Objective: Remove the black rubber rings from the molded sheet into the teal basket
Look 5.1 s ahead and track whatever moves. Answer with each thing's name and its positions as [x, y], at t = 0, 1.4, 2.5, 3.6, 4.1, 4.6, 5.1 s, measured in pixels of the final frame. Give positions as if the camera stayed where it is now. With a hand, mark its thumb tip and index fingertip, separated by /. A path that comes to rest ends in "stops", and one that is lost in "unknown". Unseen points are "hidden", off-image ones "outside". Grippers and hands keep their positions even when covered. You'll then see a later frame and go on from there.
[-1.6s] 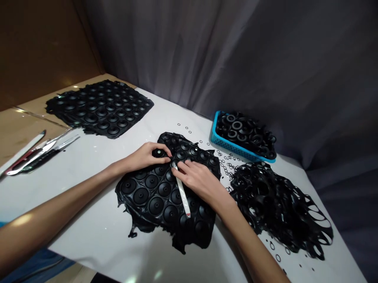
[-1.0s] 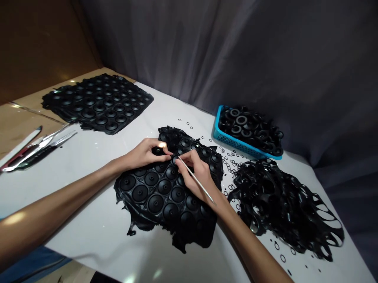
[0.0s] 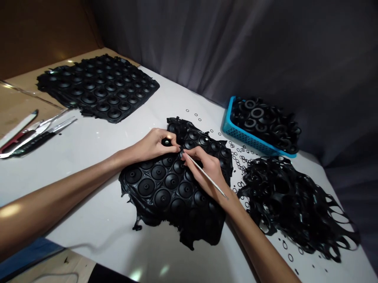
thin white trimming tool: [206, 176] [193, 173] [278, 188] [194, 175] [187, 174] [185, 177] [179, 179]
left hand: [181, 148]/[175, 151] [183, 150]/[178, 149] [171, 147]/[175, 142] [172, 140]/[176, 148] [173, 139]/[175, 149] [173, 139]/[177, 135] [174, 140]/[173, 143]
right hand: [185, 156]/[184, 158] [185, 149]/[181, 154] [263, 170]/[258, 163] [175, 149]/[174, 147] [175, 147]/[172, 146] [175, 146]/[171, 137] [178, 141]/[172, 138]

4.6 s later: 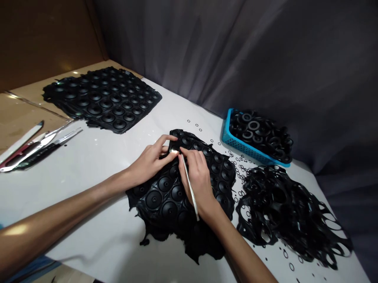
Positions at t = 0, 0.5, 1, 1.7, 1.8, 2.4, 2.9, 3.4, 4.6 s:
thin white trimming tool: [191, 189] [185, 191] [213, 169] [256, 196] [254, 198] [257, 204] [257, 204] [250, 205] [253, 201]
left hand: [178, 152]/[182, 147] [180, 153]/[178, 155] [177, 158]/[176, 158] [158, 154]/[152, 145] [165, 149]/[155, 137] [223, 172]/[222, 170] [224, 172]/[224, 171] [224, 173]/[222, 171] [226, 172]/[220, 173]
right hand: [181, 158]/[176, 149] [183, 154]/[177, 150] [216, 146]/[206, 148] [249, 176]/[245, 172] [245, 177]/[242, 176] [249, 179]/[243, 176] [244, 180]/[239, 178] [235, 182]/[231, 180] [235, 179]/[230, 179]

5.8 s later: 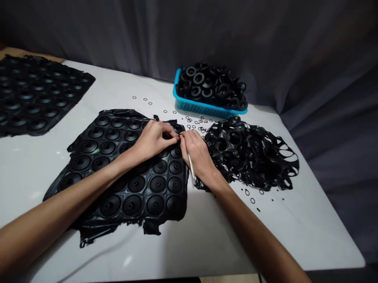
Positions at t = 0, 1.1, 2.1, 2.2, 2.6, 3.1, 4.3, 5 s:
thin white trimming tool: [191, 165] [203, 153] [189, 157] [190, 157] [189, 157] [187, 157] [181, 162] [212, 144]
left hand: [178, 138]/[176, 142] [163, 138]/[165, 137] [166, 137]/[160, 141] [165, 137]/[160, 142] [165, 137]/[159, 141] [166, 137]/[160, 141] [168, 137]/[161, 142] [124, 92]/[110, 97]
right hand: [183, 138]/[176, 142] [193, 134]/[192, 124] [169, 141]/[169, 142] [169, 141]/[169, 143] [168, 142]/[168, 143] [168, 139]/[169, 145] [174, 135]/[169, 137] [204, 127]/[200, 126]

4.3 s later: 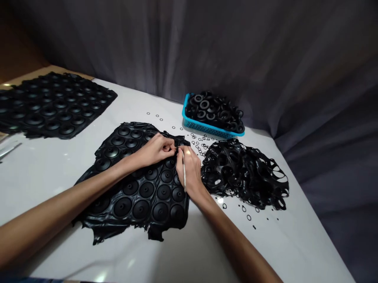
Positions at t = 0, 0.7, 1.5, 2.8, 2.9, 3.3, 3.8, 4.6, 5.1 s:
thin white trimming tool: [184, 173] [213, 160] [212, 164] [183, 155] [182, 154] [181, 158] [181, 158] [188, 153] [188, 153]
left hand: [175, 150]/[169, 154] [150, 114]/[136, 116] [139, 120]/[142, 140] [152, 145]/[147, 139] [151, 144]/[145, 139] [156, 151]/[158, 146] [157, 149]/[160, 146] [162, 146]/[161, 147] [161, 145]/[158, 149]
right hand: [181, 149]/[176, 150] [207, 144]/[203, 143] [201, 143]/[203, 140] [162, 145]/[162, 147] [160, 145]/[160, 147] [160, 150]/[161, 151] [159, 149]/[161, 150] [166, 148]/[166, 150] [165, 147]/[165, 149]

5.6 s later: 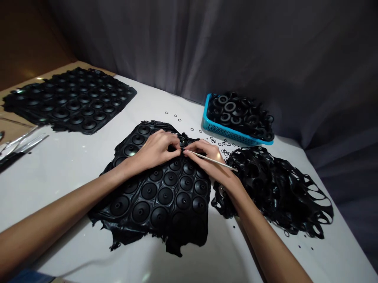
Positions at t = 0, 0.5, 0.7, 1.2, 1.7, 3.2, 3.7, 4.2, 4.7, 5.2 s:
thin white trimming tool: [211, 160] [211, 161] [212, 161] [202, 164] [202, 169] [197, 168] [199, 164] [202, 170] [201, 168] [199, 167]

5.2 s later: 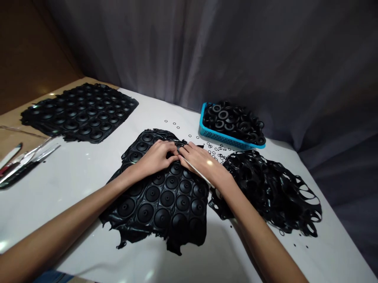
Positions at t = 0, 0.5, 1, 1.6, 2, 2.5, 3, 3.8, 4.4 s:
thin white trimming tool: [197, 171] [201, 177] [210, 171] [235, 167] [205, 159] [200, 163] [194, 162] [189, 168] [190, 176]
left hand: [179, 157]/[176, 158] [181, 156]/[177, 158] [182, 158]/[177, 160] [168, 154]/[167, 151] [169, 154]/[167, 154] [170, 152]/[164, 156] stops
right hand: [180, 157]/[180, 158] [181, 155]/[182, 161] [192, 147]/[194, 156] [218, 152]/[215, 148] [183, 142]/[180, 142] [174, 152]/[176, 153] [172, 154]/[173, 155] stops

